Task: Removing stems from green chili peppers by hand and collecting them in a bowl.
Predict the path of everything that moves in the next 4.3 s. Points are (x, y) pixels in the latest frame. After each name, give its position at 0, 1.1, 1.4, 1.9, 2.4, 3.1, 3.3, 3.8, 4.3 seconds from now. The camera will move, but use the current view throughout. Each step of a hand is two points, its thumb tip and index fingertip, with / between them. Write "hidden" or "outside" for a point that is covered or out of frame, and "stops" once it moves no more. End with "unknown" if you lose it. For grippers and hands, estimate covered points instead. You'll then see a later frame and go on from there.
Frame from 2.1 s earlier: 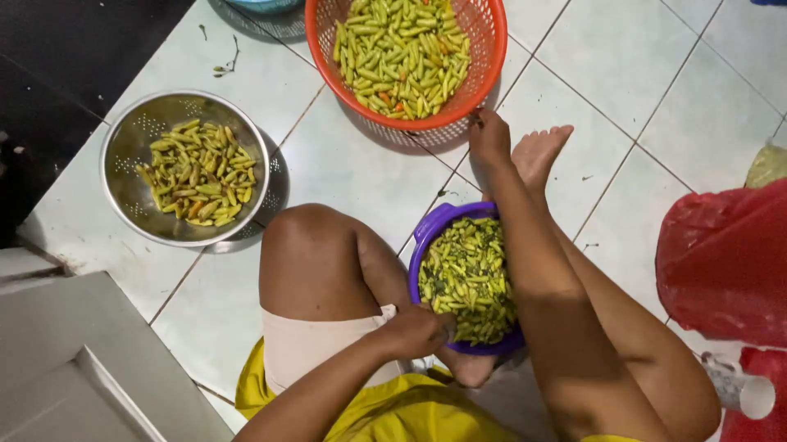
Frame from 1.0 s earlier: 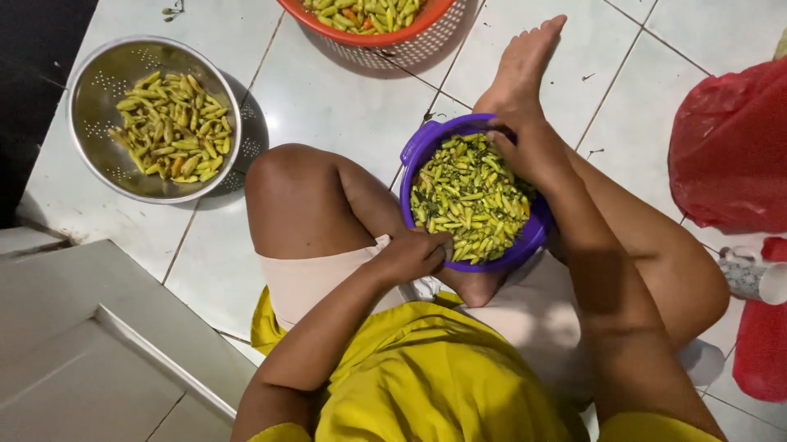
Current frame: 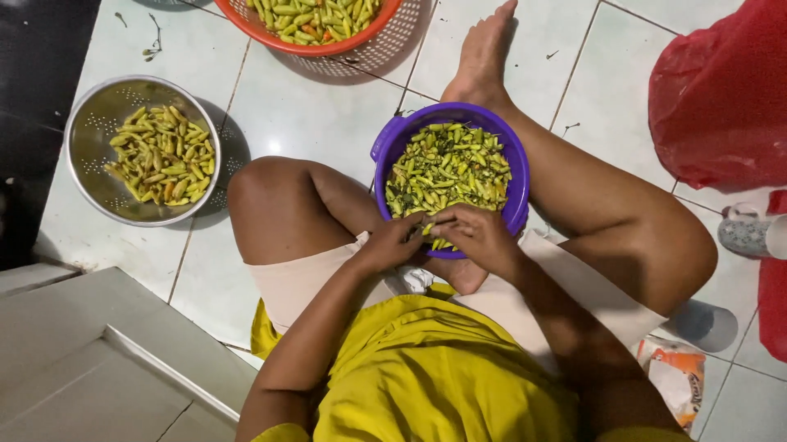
small green chili pepper: (427, 228) (418, 228) (421, 228) (418, 227) (420, 227) (410, 226) (414, 226) stops
left hand: (425, 242)/(432, 223) (422, 241)/(426, 246) (420, 235)/(427, 234) (419, 236)/(427, 230) (420, 234)/(429, 223) (421, 232)/(427, 218) (424, 233)/(431, 218) stops
right hand: (437, 234)/(433, 220) (427, 227)/(421, 221) (437, 211)/(431, 208) (429, 127)/(431, 117) (447, 165)/(444, 157) (450, 222)/(439, 216) (443, 223)/(432, 220) (438, 223)/(436, 215) (441, 208)/(437, 200)

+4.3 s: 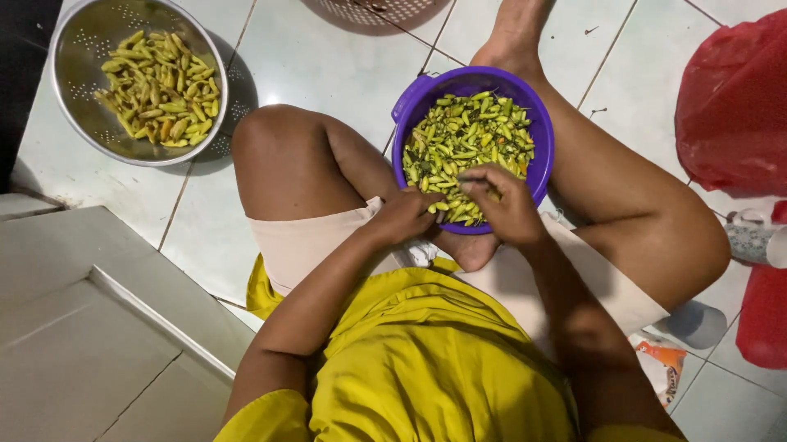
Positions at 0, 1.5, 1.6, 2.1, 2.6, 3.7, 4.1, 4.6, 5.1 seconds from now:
small green chili pepper: hidden hidden (489, 175) (438, 202) stops
right hand: (463, 190)/(460, 181) (491, 176)/(488, 155) (491, 186)/(493, 167) (454, 204)/(455, 190) (451, 207)/(453, 198) (461, 220)/(465, 212) (449, 210)/(456, 206) (447, 209)/(452, 203) (469, 186)/(467, 170)

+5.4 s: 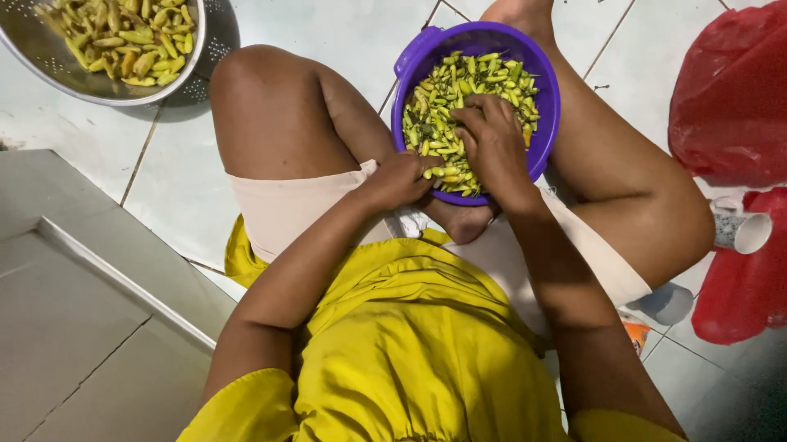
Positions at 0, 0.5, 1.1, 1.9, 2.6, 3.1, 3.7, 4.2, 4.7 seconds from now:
long green chili pepper: hidden (461, 169) (448, 174) (433, 180) (448, 173) (438, 176) hidden hidden hidden
left hand: (432, 181)/(446, 167) (432, 182)/(445, 170) (430, 192)/(430, 188) (430, 195)/(438, 185) (426, 192)/(447, 179) (430, 191)/(432, 181) (428, 184)/(443, 186) (431, 188)/(442, 171) (436, 179)/(445, 171)
right hand: (458, 129)/(455, 113) (486, 170)/(486, 157) (421, 182)/(423, 188) (437, 182)/(438, 176) (434, 195)/(450, 138) (425, 186)/(425, 169) (479, 10)/(474, 6) (478, 124)/(475, 115) (483, 164)/(477, 157)

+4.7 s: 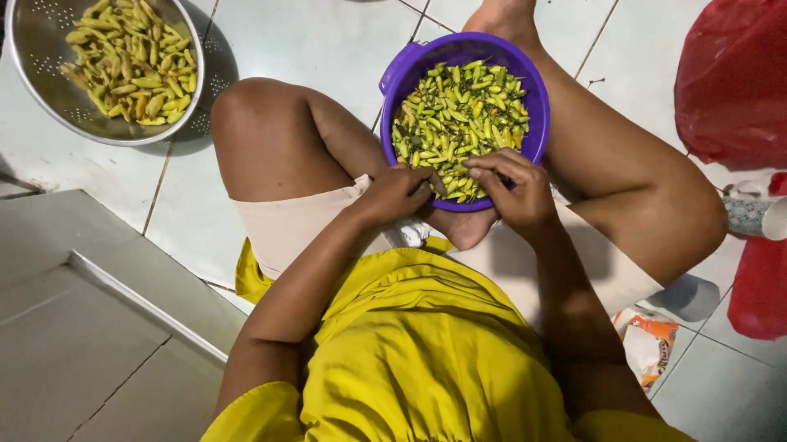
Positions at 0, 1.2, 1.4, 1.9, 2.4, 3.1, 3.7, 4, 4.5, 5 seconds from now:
small green chili pepper: (473, 173) (430, 188) (430, 183) (428, 179) (429, 179) hidden hidden hidden hidden hidden
plump yellow-green chili pepper: hidden hidden hidden (479, 154) (445, 178) (424, 185) (428, 196) stops
left hand: (430, 192)/(439, 183) (426, 195)/(442, 189) (426, 191)/(440, 181) (426, 188)/(437, 175) (426, 189)/(437, 177) (426, 200)/(433, 191) (422, 202)/(433, 197) (423, 203)/(435, 199) (423, 209)/(421, 207) (421, 210)/(418, 205)
right hand: (471, 174)/(464, 168) (455, 174)/(449, 168) (508, 154)/(517, 139) (481, 170)/(483, 155) (460, 179)/(457, 176) (431, 183)/(438, 181) (487, 151)/(498, 131) (469, 162)/(478, 148) (430, 199)/(429, 190) (421, 206)/(417, 191)

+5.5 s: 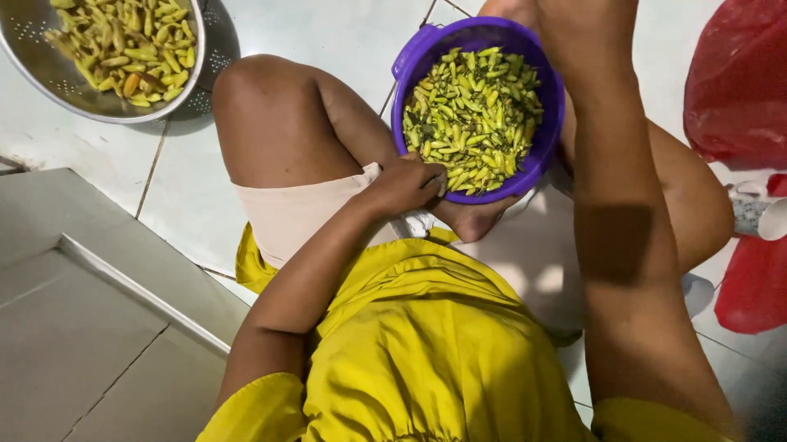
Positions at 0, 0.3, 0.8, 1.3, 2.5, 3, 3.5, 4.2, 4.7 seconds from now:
small green chili pepper: hidden hidden hidden (444, 176) (440, 174) outside hidden hidden hidden
small green chili pepper: hidden hidden hidden hidden hidden hidden (492, 159) (458, 165) (435, 170)
left hand: (436, 185)/(433, 192) (435, 186)/(435, 188) (438, 186)/(448, 174) (438, 184)/(446, 165) (442, 186)/(432, 185) (442, 177)/(440, 182) (443, 185)/(447, 175) (440, 178)/(431, 181) (438, 181)/(440, 182)

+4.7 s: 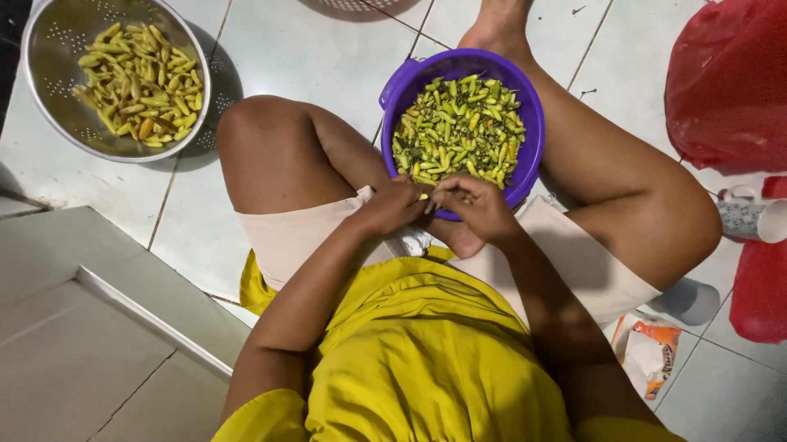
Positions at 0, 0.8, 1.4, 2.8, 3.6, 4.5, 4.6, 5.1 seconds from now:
small green chili pepper: hidden hidden hidden (484, 183) (425, 194) stops
right hand: (438, 197)/(436, 189) (459, 198)/(461, 190) (435, 208)/(439, 199) (482, 195)/(479, 176) (429, 197)/(431, 191) (454, 165)/(446, 152) (448, 165)/(442, 153) (445, 203)/(444, 194)

